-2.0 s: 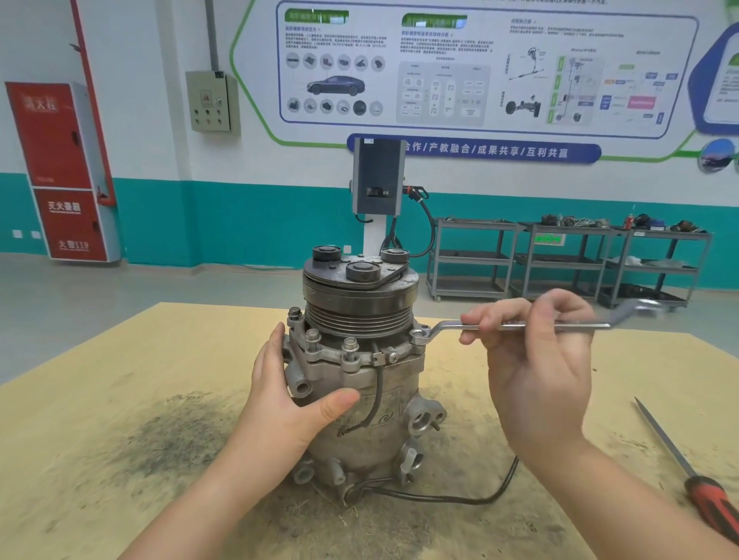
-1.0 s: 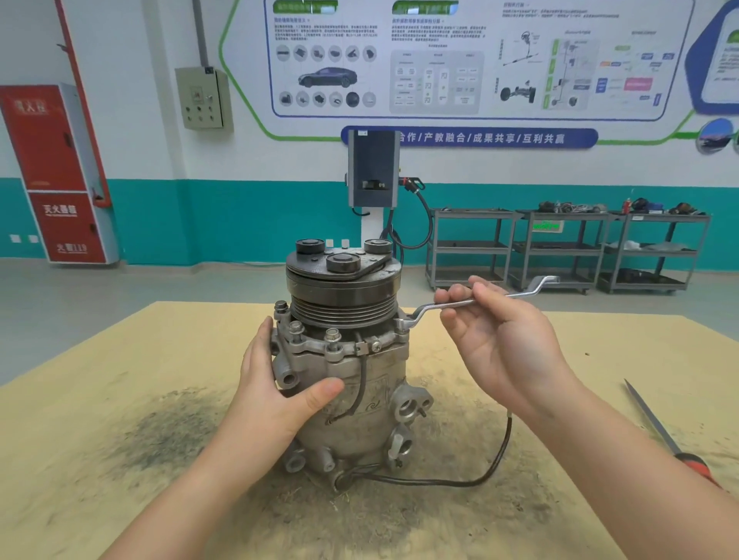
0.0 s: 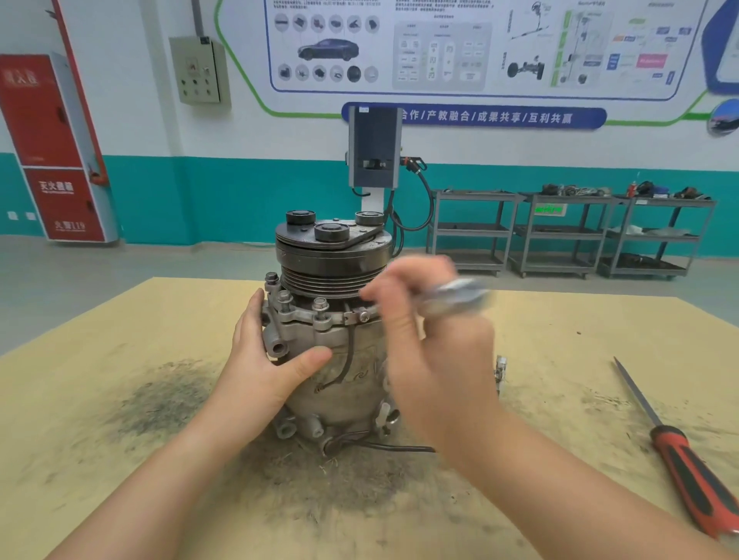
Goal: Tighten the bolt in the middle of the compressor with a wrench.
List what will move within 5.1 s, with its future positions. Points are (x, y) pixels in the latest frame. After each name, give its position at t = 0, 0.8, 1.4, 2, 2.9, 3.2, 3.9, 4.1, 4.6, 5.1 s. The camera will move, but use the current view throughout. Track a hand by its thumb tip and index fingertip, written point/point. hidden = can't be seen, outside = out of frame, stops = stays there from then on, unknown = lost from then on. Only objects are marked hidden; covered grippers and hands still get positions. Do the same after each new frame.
silver offset ring wrench: (421, 303) (516, 258) (537, 287) (529, 265) (464, 338) (543, 253) (406, 395) (535, 309) (497, 260) (535, 317)
grey metal compressor with pulley: (335, 333) (354, 335) stops
left hand: (334, 350)/(270, 274) (356, 336)/(253, 283) (357, 343)/(313, 283) (347, 342)/(306, 285) (347, 348)/(311, 284) (348, 348)/(299, 281) (351, 351)/(304, 281) (355, 347)/(299, 281) (348, 346)/(296, 276) (405, 355)/(258, 297)
right hand: (378, 279)/(360, 281) (503, 251)/(503, 231) (524, 258)/(506, 262) (513, 259)/(510, 243) (424, 289)/(410, 282) (497, 251)/(517, 228) (377, 325)/(366, 320) (460, 263)/(442, 266) (478, 253)/(474, 246) (456, 294)/(469, 295)

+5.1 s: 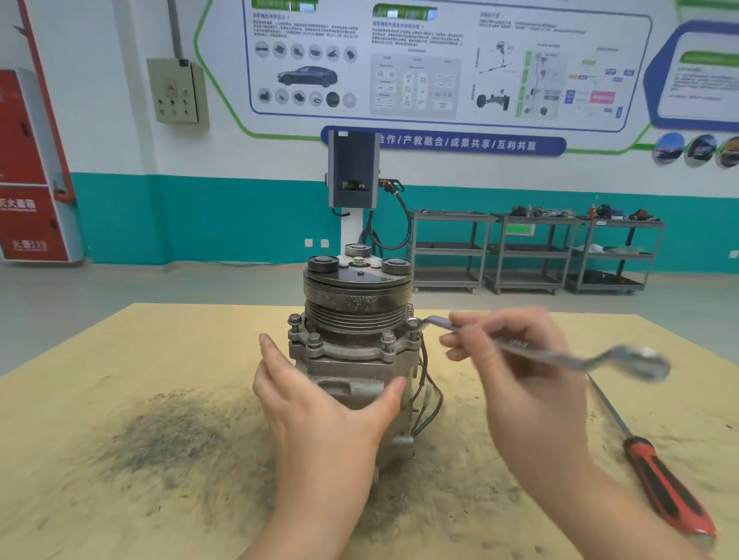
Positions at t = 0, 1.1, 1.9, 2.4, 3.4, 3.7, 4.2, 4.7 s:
silver offset ring wrench: (525, 350) (517, 329) (455, 470) (587, 324) (634, 370) (559, 332) (455, 426) (574, 330)
grey metal compressor with pulley: (357, 366) (365, 385) (377, 394) (381, 392) stops
left hand: (406, 382)/(263, 330) (380, 420)/(343, 352) (369, 428)/(332, 351) (413, 426)/(320, 338) (347, 378)/(321, 341) (355, 405)/(325, 340) (370, 425)/(330, 344) (378, 445)/(333, 342)
right hand: (456, 329)/(467, 330) (496, 314)/(483, 322) (399, 405)/(414, 387) (561, 305)/(565, 292) (573, 321)/(567, 313) (533, 322)/(538, 308) (411, 387)/(424, 376) (537, 310)/(523, 322)

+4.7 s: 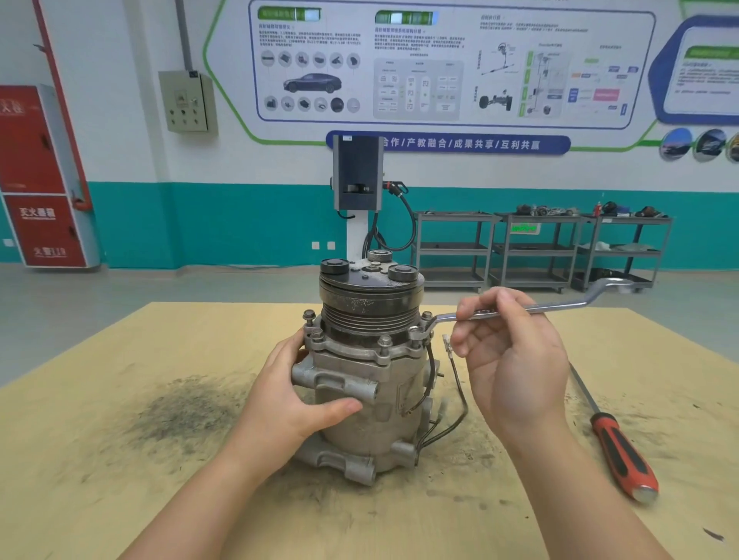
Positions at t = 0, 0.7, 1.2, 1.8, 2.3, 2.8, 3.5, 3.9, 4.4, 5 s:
silver offset ring wrench: (522, 309) (539, 345) (522, 316) (367, 409) (540, 330) (524, 328) (519, 359) (519, 320) (413, 413) (505, 324)
right hand: (495, 294)/(480, 303) (484, 302)/(467, 301) (525, 295)/(511, 304) (363, 375)/(369, 372) (547, 308)/(517, 328) (528, 310)/(508, 330) (483, 331)/(444, 335) (526, 300)/(497, 313) (383, 369)/(382, 376) (505, 307)/(494, 318)

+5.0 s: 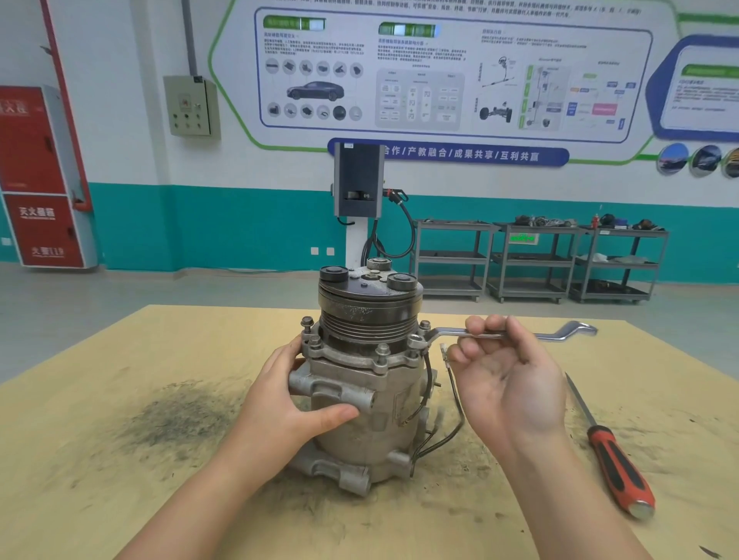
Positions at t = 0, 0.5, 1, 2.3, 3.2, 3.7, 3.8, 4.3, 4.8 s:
silver offset ring wrench: (502, 335) (441, 414) (528, 334) (509, 337) (541, 344) (517, 332) (526, 341) (465, 410) (514, 331)
right hand: (502, 318)/(491, 328) (401, 369)/(384, 371) (539, 313)/(494, 321) (510, 315)/(488, 331) (516, 316)/(501, 310) (512, 313)/(510, 313) (526, 316)/(511, 323) (413, 366)/(394, 370) (519, 309)/(491, 326)

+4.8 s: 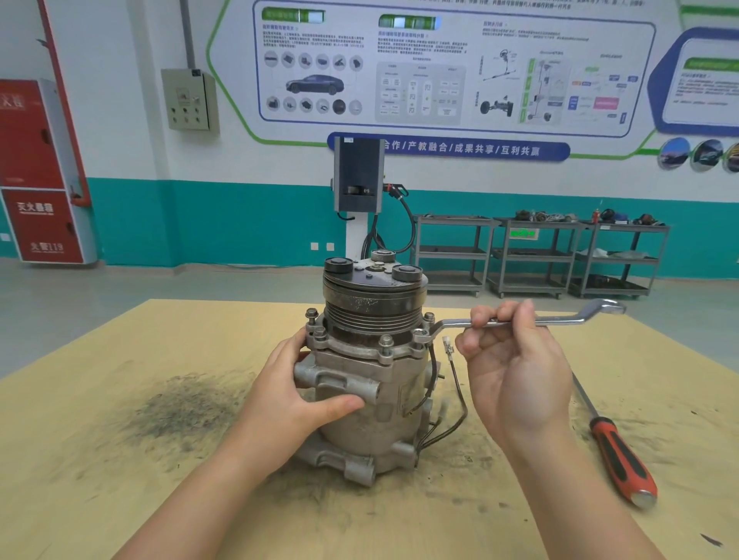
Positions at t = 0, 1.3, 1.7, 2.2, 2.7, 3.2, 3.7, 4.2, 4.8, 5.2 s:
silver offset ring wrench: (520, 322) (510, 325) (512, 383) (540, 330) (525, 358) (545, 329) (516, 320) (397, 401) (517, 324) (411, 398)
right hand: (525, 300)/(497, 317) (498, 312)/(515, 287) (470, 338)/(450, 343) (528, 306)/(496, 313) (482, 322)/(449, 334) (532, 306)/(493, 317) (522, 301)/(493, 317) (366, 368)/(376, 363) (518, 300)/(489, 321) (384, 359)/(383, 363)

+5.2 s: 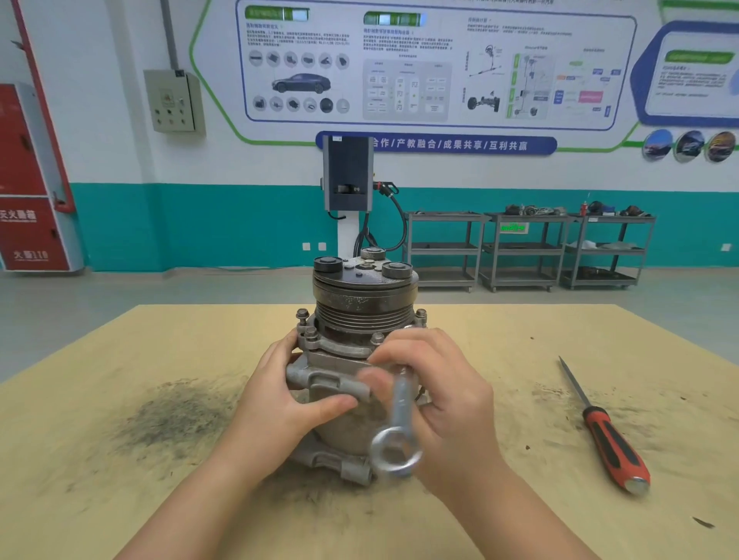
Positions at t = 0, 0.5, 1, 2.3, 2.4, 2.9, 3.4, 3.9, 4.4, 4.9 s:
silver offset ring wrench: (403, 395) (508, 324) (452, 396) (477, 302) (512, 323) (316, 376) (486, 290) (502, 312) (375, 371) (481, 308)
right hand: (375, 357)/(375, 360) (501, 303)/(475, 318) (408, 352)/(391, 362) (470, 281)/(458, 288) (499, 305)/(491, 309) (344, 348)/(341, 350) (480, 283)/(481, 267) (497, 299)/(491, 302) (377, 339)/(374, 331) (472, 297)/(476, 285)

